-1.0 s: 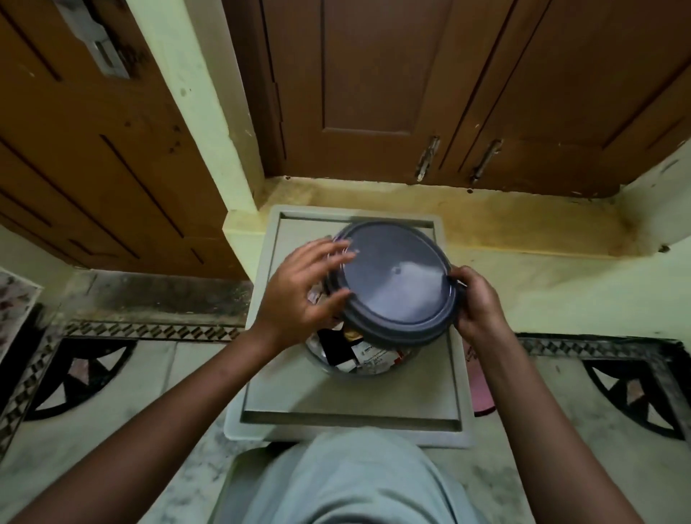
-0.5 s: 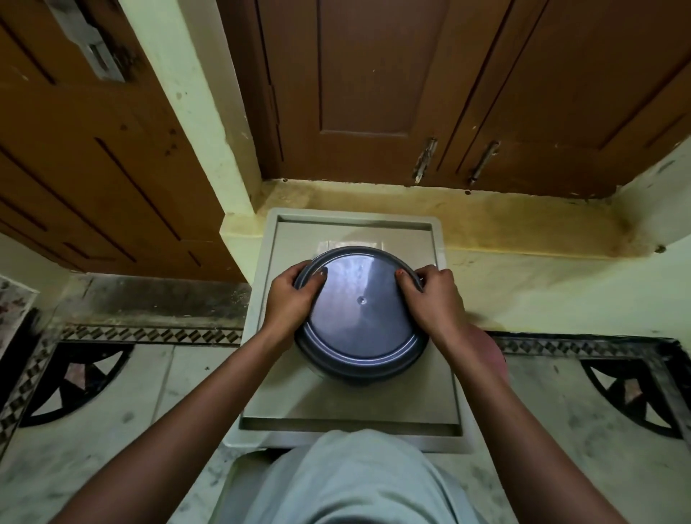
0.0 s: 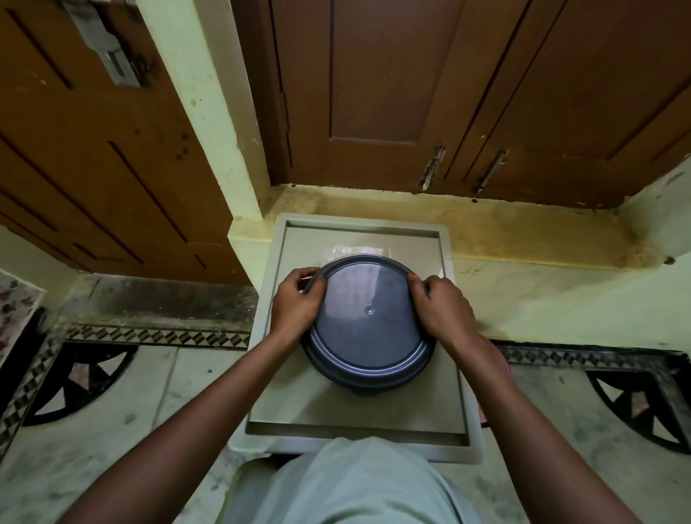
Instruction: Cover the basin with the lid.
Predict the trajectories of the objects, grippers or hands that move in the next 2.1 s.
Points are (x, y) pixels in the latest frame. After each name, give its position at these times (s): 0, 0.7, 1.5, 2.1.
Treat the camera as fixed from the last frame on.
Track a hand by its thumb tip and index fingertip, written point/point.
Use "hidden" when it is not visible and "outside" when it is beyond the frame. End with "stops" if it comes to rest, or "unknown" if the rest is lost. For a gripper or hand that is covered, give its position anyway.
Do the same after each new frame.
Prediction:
round dark grey plastic lid: (369, 320) (369, 306) (368, 312) (365, 310)
left hand: (324, 272)/(320, 267) (335, 262)/(330, 254) (317, 289)/(304, 276) (311, 283)/(301, 271)
right hand: (413, 272)/(421, 293) (416, 258)/(421, 267) (402, 265)/(412, 260) (406, 263)/(413, 272)

